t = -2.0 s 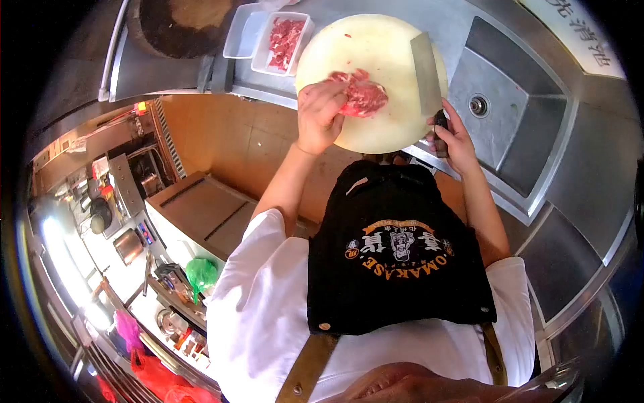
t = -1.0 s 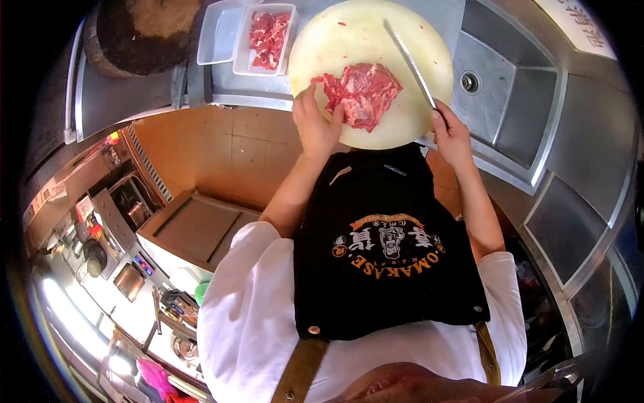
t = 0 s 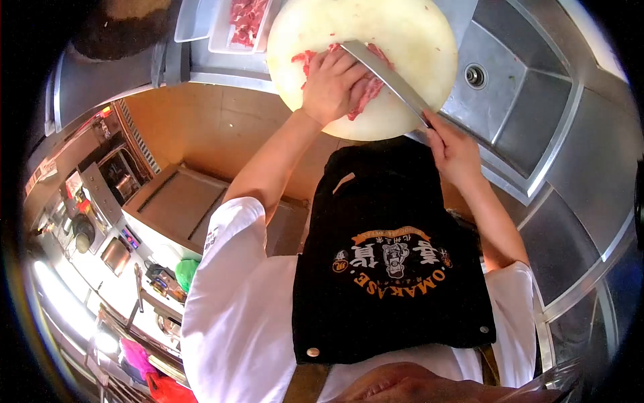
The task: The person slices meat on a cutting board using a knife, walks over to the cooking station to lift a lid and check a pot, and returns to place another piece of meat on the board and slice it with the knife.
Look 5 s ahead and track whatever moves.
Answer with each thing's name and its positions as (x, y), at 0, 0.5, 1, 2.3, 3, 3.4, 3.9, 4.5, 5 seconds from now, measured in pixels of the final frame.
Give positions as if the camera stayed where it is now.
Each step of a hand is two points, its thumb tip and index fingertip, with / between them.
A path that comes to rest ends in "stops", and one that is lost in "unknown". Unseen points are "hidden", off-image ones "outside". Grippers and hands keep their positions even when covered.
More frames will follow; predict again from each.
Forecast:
steel cleaver with black handle: (387, 78) (385, 32) (381, 70) (395, 76) (382, 69) (354, 50) (397, 77) (368, 20) (375, 68)
large piece of raw red meat: (352, 78) (375, 88) stops
left hand: (362, 83)/(369, 69) (386, 91)/(391, 76) (385, 93)/(389, 81) (386, 94)/(392, 78) (388, 91)/(391, 76) (388, 93)/(393, 76) (388, 91)/(392, 79) (390, 90)/(394, 74) (388, 92)/(392, 79)
right hand: (428, 131)/(426, 113) (430, 69)/(422, 59) (436, 114)/(431, 98) (447, 116)/(439, 101) (443, 109)/(433, 94) (406, 75)/(398, 67) (455, 116)/(447, 99) (402, 40)/(394, 34) (437, 106)/(427, 90)

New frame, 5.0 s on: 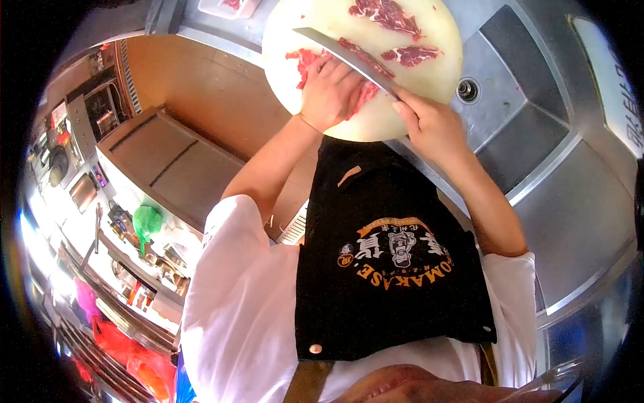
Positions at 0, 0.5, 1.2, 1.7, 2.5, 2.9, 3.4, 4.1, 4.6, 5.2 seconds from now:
steel cleaver with black handle: (348, 58) (352, 11) (373, 75) (373, 80) (367, 14) (350, 62) (324, 23) (386, 56) (379, 46) (400, 41)
left hand: (358, 85)/(366, 73) (363, 86)/(370, 71) (360, 84)/(369, 73) (359, 84)/(364, 72) (360, 83)/(366, 71) (358, 83)/(364, 71) (359, 86)/(365, 73) (374, 103)/(347, 61) (359, 101)/(343, 67) (356, 100)/(343, 70)
right hand: (402, 110)/(397, 92) (376, 39)/(377, 31) (417, 126)/(414, 109) (421, 134)/(418, 115) (389, 46)/(386, 39) (402, 110)/(399, 91) (364, 50)/(362, 43) (436, 100)/(430, 97) (422, 86)/(421, 80) (445, 93)/(439, 86)

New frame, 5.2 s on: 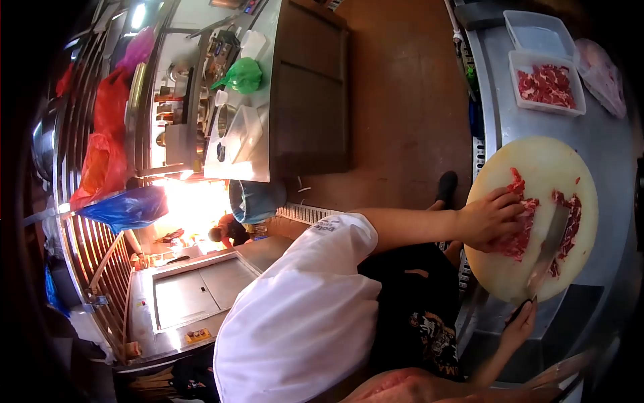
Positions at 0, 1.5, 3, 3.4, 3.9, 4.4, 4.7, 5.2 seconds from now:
steel cleaver with black handle: (548, 247) (547, 188) (522, 258) (521, 260) (549, 253) (522, 242) (537, 189) (556, 253)
large piece of raw red meat: (514, 222) (500, 209) (497, 213) (496, 212) (501, 214) (497, 211) (498, 207) (503, 217)
left hand: (497, 249)/(518, 228) (512, 247)/(521, 247) (512, 245)/(521, 244) (510, 245)/(520, 245) (514, 246)/(522, 247) (511, 246)/(517, 246) (510, 245)/(517, 245) (512, 240)/(521, 240)
right hand: (528, 303)/(529, 293) (541, 231)/(540, 222) (500, 314)/(510, 302) (503, 311)/(511, 296) (530, 286)/(537, 274) (501, 300)/(510, 287) (527, 241)/(530, 231) (524, 303)/(528, 291)

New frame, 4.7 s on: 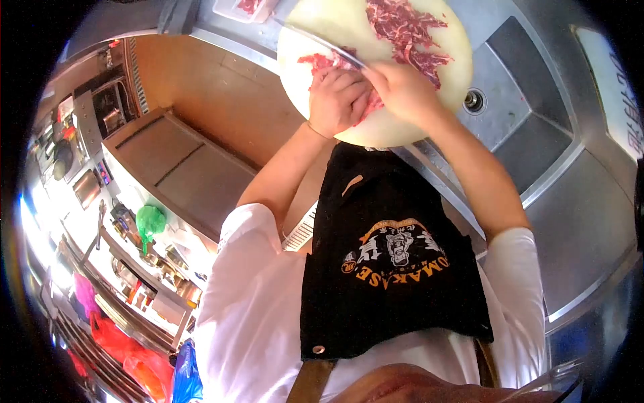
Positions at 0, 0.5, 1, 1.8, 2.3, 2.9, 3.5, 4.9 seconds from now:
steel cleaver with black handle: (321, 42) (408, 46) (463, 29) hidden hidden hidden hidden hidden
large piece of raw red meat: (345, 83) (354, 83) (367, 82) hidden hidden hidden hidden hidden
left hand: (365, 94)/(368, 86) (354, 91)/(357, 83) (255, 169)/(258, 172) (176, 154)/(183, 156) (127, 139)/(131, 138) (113, 177)/(118, 181) (118, 190)/(123, 187) (169, 251)/(169, 249)
right hand: (369, 75)/(366, 66) (441, 108)/(435, 97) (464, 83)/(476, 74) (146, 73)/(151, 72) (101, 106)/(102, 104) (106, 72)/(107, 70) (110, 158)/(110, 156) (144, 240)/(141, 240)

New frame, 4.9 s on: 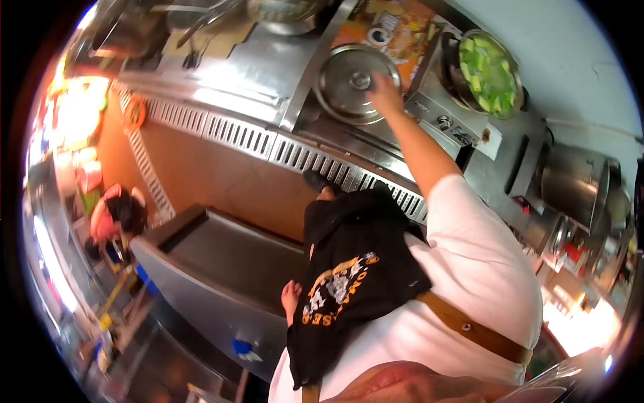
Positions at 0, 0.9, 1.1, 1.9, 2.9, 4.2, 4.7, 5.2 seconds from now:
round steel pot lid: (358, 84) (488, 81) (491, 73) hidden hidden hidden hidden hidden
left hand: (289, 280)/(292, 280) (272, 245)/(275, 246) (312, 280)/(315, 280) (451, 299)/(452, 296) (510, 289)/(510, 286) outside outside outside
right hand: (366, 95)/(374, 73) (491, 83)/(494, 70) (494, 70)/(495, 61) (379, 231)/(369, 224) (447, 337)/(429, 346) (380, 367)/(380, 364) (335, 395)/(335, 393) outside

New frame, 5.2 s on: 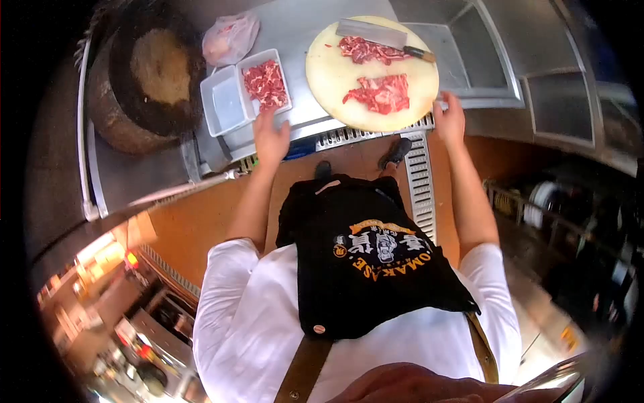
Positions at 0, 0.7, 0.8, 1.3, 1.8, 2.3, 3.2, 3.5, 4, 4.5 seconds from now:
steel cleaver with black handle: (377, 35) (461, 58) (444, 56) (362, 35) (289, 48) (436, 45) (413, 55) (411, 56) (402, 65) (387, 64)
pile of thin meat slices: (370, 51) (380, 48) (384, 47) (321, 36) (220, 89) (226, 96) stops
left hand: (285, 122)/(274, 106) (386, 45)/(349, 38) (391, 48)/(358, 41) (327, 45)/(298, 36) (213, 91)/(205, 93) (374, 38)/(366, 34) (399, 101)/(362, 96) (397, 96)/(374, 82) (394, 84)/(393, 75) (390, 86)/(392, 76)
right hand: (436, 103)/(442, 92) (499, 86)/(494, 76) (485, 84)/(479, 73) (415, 49)/(402, 37) (358, 38)/(350, 30) (474, 86)/(467, 81) (450, 77)/(441, 72) (446, 77)/(435, 72) (442, 77)/(432, 74) (427, 78)/(417, 74)

